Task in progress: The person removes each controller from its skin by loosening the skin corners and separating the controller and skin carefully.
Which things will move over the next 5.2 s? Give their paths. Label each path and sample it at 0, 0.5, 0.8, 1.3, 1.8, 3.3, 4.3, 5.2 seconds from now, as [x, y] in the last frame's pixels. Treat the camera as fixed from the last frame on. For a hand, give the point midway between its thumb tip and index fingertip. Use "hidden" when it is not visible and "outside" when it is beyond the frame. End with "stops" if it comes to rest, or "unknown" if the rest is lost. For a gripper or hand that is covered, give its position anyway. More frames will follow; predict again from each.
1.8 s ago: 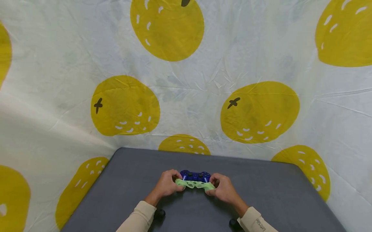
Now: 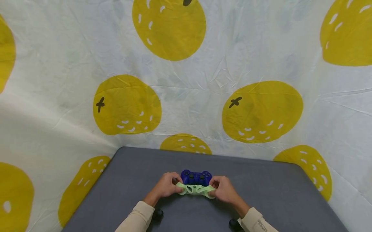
light green silicone controller skin: [196, 189] [196, 191] [197, 188] [198, 187] [199, 188] [199, 189] [203, 179] [211, 175]
left hand: [187, 189] [186, 189] [188, 188] [192, 186] [193, 188] [194, 178] [194, 173] [202, 170]
right hand: [213, 193] [210, 196] [210, 194] [209, 187] [211, 183] [212, 178] [215, 173] [226, 170]

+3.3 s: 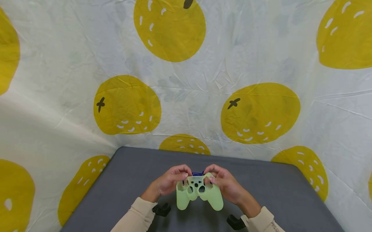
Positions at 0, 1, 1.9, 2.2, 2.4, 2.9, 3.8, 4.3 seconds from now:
light green silicone controller skin: [198, 188] [202, 179] [210, 175] [214, 174] [218, 174] [224, 175] [232, 174] [235, 175]
left hand: [194, 177] [193, 172] [201, 170] [206, 169] [208, 169] [215, 170] [223, 170] [227, 172]
right hand: [211, 177] [214, 173] [225, 169] [229, 168] [232, 168] [239, 169] [245, 169] [249, 171]

